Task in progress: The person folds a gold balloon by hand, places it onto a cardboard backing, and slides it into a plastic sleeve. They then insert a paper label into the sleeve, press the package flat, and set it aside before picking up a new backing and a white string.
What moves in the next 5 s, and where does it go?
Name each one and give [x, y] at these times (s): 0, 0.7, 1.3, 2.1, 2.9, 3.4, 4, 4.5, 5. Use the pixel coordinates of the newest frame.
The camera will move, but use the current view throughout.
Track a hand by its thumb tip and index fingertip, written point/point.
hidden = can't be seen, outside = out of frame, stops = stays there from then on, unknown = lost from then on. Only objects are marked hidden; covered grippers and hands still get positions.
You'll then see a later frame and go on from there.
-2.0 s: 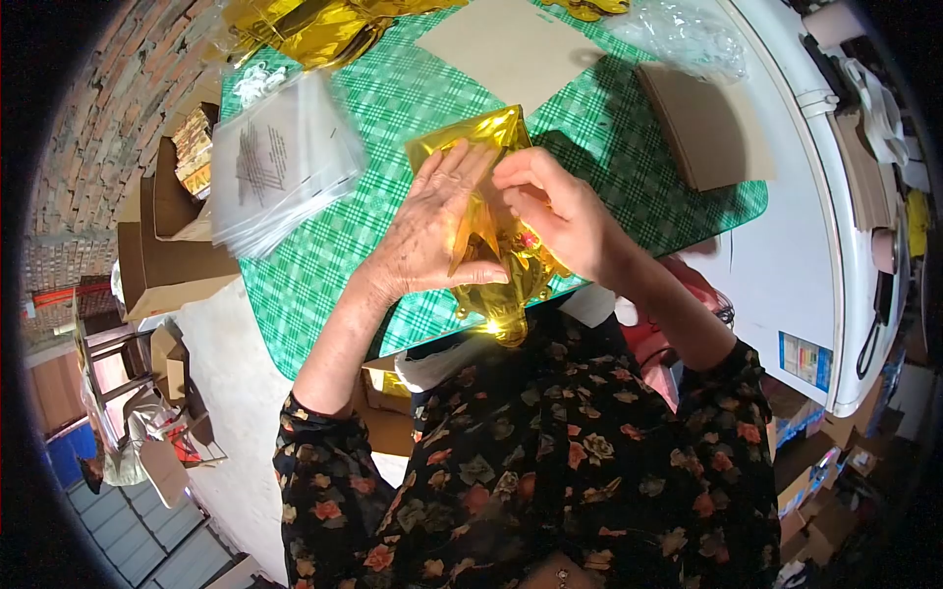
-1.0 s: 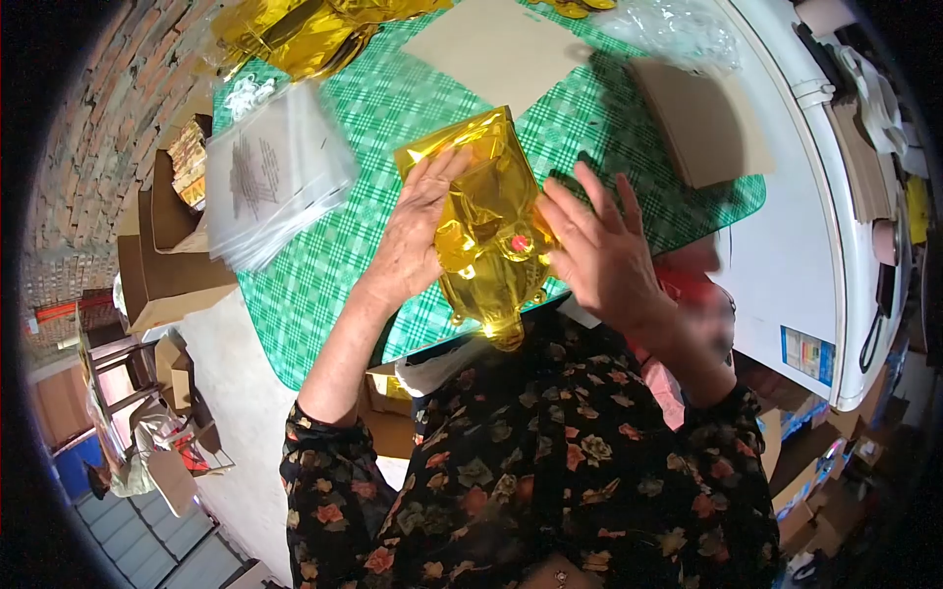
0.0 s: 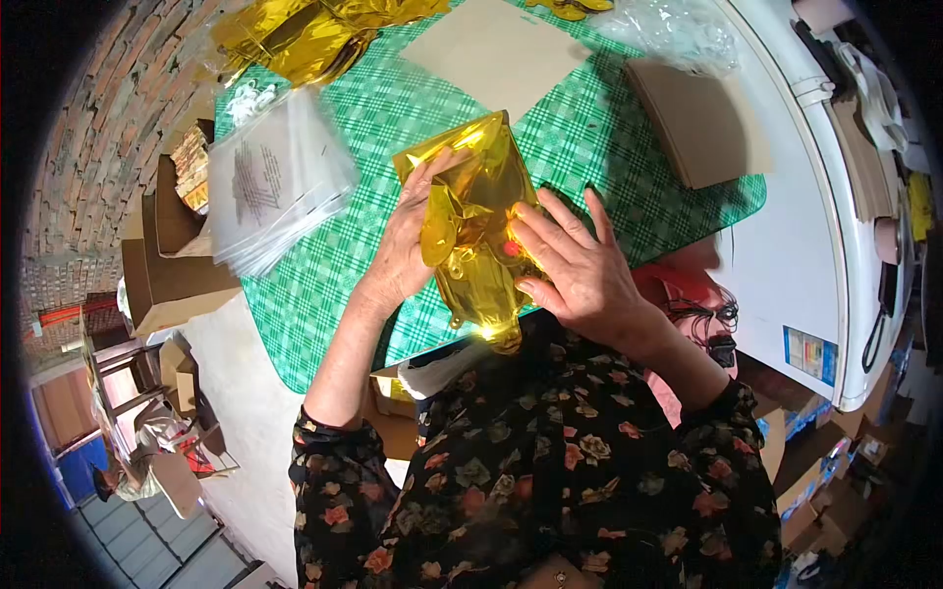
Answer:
gold foil balloon: [474, 228] [471, 226] [476, 227] [483, 229] [475, 228] [463, 232] [445, 235] [428, 242] [443, 233]
left hand: [472, 222]/[480, 180] [478, 226]/[484, 179] [482, 234]/[489, 179] [477, 254]/[498, 179] [492, 232]/[509, 189] [497, 243]/[504, 190] [431, 187]/[427, 125] [472, 158]/[478, 110] [477, 164]/[486, 114]
right hand: [527, 287]/[524, 227] [485, 314]/[489, 244] [483, 317]/[487, 253] [483, 315]/[472, 241] [517, 331]/[520, 284] [463, 229]/[461, 151] [476, 235]/[479, 154] [481, 235]/[481, 156] [537, 301]/[521, 239]

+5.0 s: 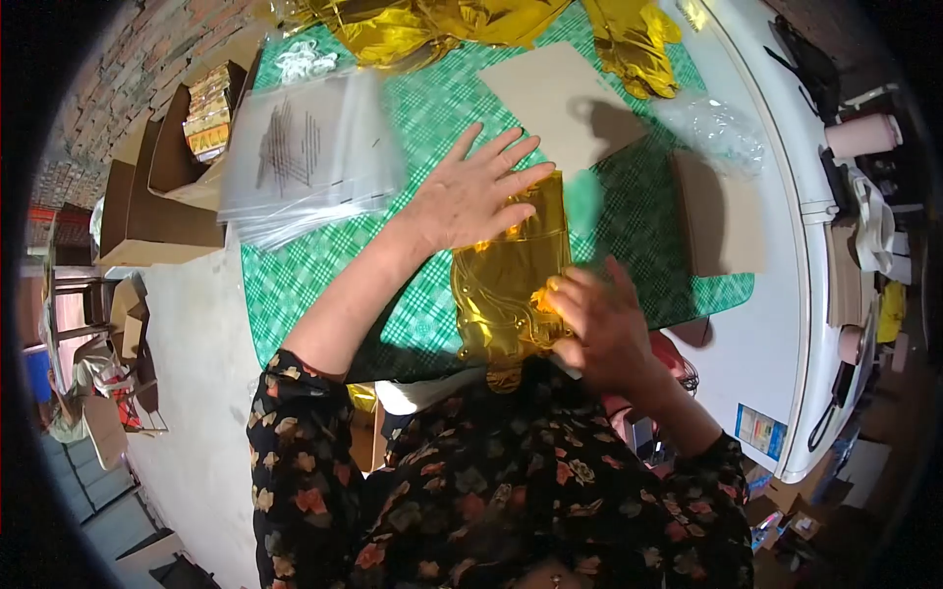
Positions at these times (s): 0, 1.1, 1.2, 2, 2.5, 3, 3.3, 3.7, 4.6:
gold foil balloon: [510, 272] [520, 324] [524, 326] [518, 342] [518, 342] [518, 342] [518, 342] [516, 337] [512, 249]
cardboard backing card with FALL print: [561, 105] [618, 241] [623, 261] [590, 181] [504, 212] [502, 218] [504, 224] [503, 221] [501, 211]
left hand: [529, 209]/[549, 165] [522, 250]/[539, 197] [524, 250]/[540, 193] [483, 197]/[470, 144] [443, 246]/[440, 187] [492, 261]/[508, 219] [491, 260]/[505, 217] [493, 262]/[506, 220] [464, 259]/[476, 202]
right hand: [550, 347]/[553, 289] [614, 336]/[623, 303] [618, 343]/[622, 317] [692, 200]/[689, 183] [566, 190]/[578, 167] [573, 218]/[589, 177] [563, 366]/[559, 326] [545, 345]/[531, 326] [525, 226]/[539, 231]

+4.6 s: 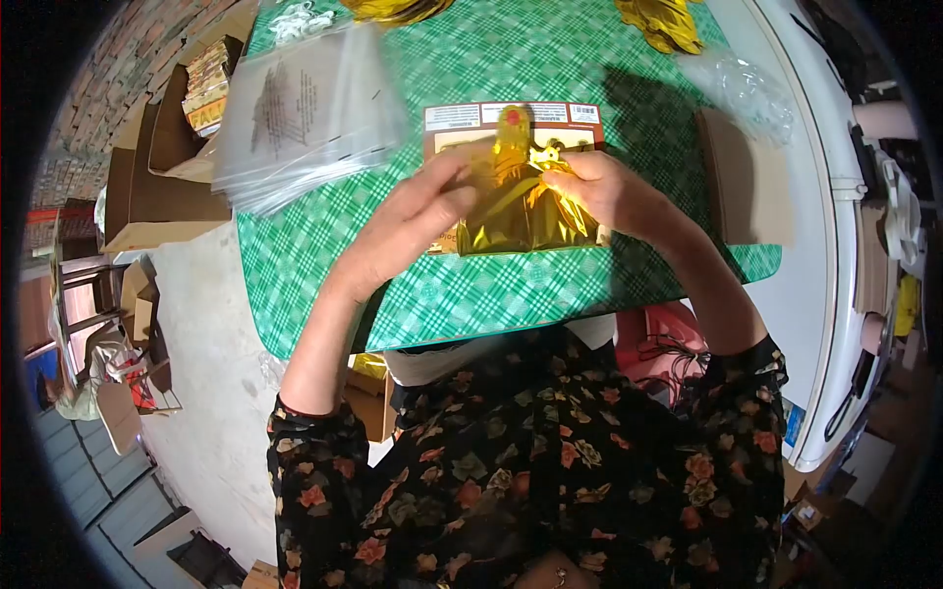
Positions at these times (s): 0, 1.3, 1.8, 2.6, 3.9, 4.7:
gold foil balloon: [526, 199] [517, 199] [519, 200] [563, 188] [504, 179] [485, 178]
left hand: [473, 215]/[486, 153] [450, 221]/[438, 213] [457, 228]/[450, 217] [541, 244]/[545, 175] [537, 240]/[545, 175] [534, 248]/[534, 167]
right hand: [541, 180]/[556, 186] [550, 178]/[551, 180] [548, 178]/[549, 178] [584, 203]/[582, 189] [556, 186]/[559, 155] [541, 180]/[543, 128]

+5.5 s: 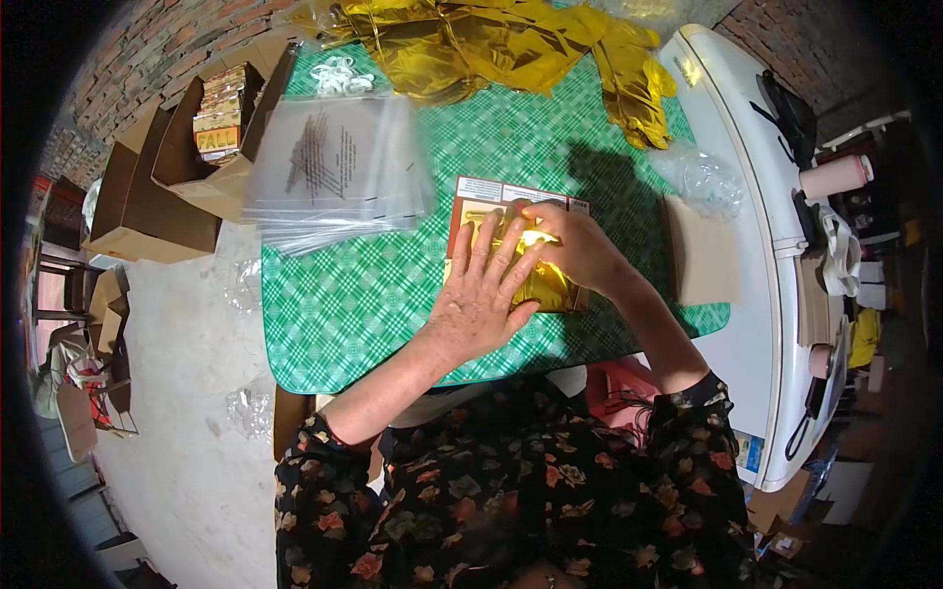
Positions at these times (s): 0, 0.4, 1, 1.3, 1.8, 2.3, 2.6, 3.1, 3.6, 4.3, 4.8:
gold foil balloon: [528, 265] [527, 264] [526, 268] [526, 267] [526, 267] [524, 269] [520, 266] [532, 265] [532, 265] [535, 277] [532, 288]
right hand: [534, 243]/[527, 211] [533, 244]/[517, 213] [531, 246]/[526, 234] [535, 244]/[531, 231] [534, 243]/[526, 230] [554, 220]/[548, 206] [518, 322]/[528, 252] [516, 325]/[527, 264] [536, 307]/[543, 248] [564, 210]/[578, 202] [569, 205]/[586, 205]

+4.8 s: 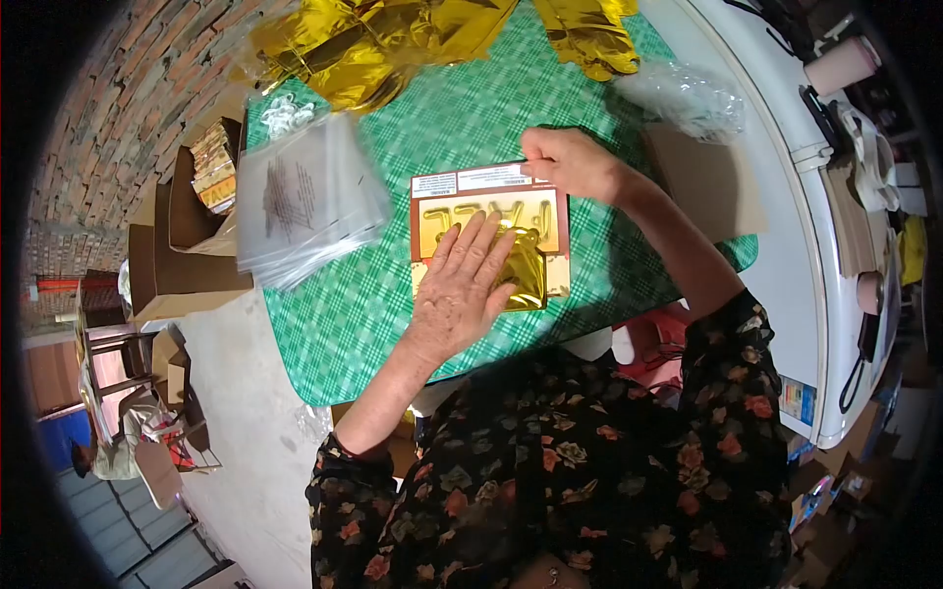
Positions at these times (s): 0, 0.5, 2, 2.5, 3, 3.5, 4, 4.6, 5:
gold foil balloon: [501, 268] hidden [479, 268] [480, 270] [473, 264] [437, 254] [390, 211] [317, 277] [309, 293]
cardboard backing card with FALL print: [491, 230] [563, 121] [554, 127] [554, 127] [554, 127] [553, 123] [487, 280] [495, 262] [513, 315]
right hand: [524, 168]/[544, 163] [592, 58]/[598, 43] [511, 332]/[500, 273] [513, 332]/[500, 271] [490, 375]/[473, 317] [534, 195]/[540, 144] [491, 370]/[474, 320] [493, 335]/[481, 268] [532, 389]/[515, 370]

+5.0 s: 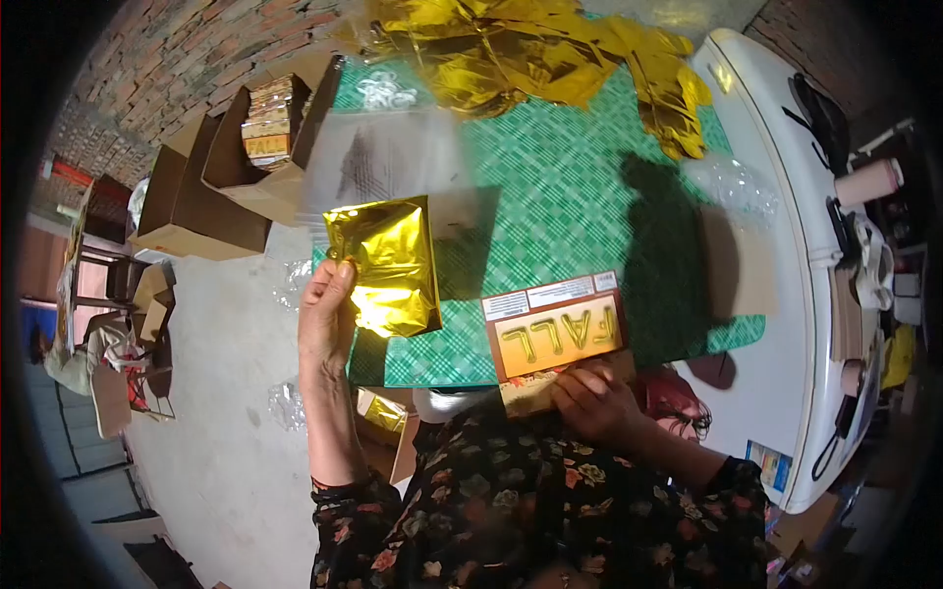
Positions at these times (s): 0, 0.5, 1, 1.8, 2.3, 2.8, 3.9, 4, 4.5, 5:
gold foil balloon: [385, 265] [374, 268] [371, 262] [350, 280] [358, 277] [360, 282] [367, 287] [363, 293] [355, 297] [352, 281]
cardboard backing card with FALL print: [557, 342] [611, 200] [560, 242] stops
coil of white string: hidden hidden hidden [406, 99] [433, 59] [419, 71] [570, 129] [583, 161] [584, 233] [583, 234]
left hand: [346, 264]/[344, 277] [330, 270]/[331, 284] [331, 267]/[333, 272] [313, 283]/[316, 285] [319, 276]/[320, 283] [318, 287]/[320, 289] [318, 289]/[319, 294] [316, 294]/[318, 300] [307, 304]/[311, 305] [308, 285]/[311, 288]
right hand: [566, 410]/[558, 388] [612, 132]/[603, 122] [567, 121]/[560, 114] [411, 103]/[416, 97] [438, 49]/[441, 47] [422, 61]/[418, 52] [546, 108]/[516, 74] [558, 150]/[527, 114] [580, 231]/[562, 199] [474, 135]/[488, 131]

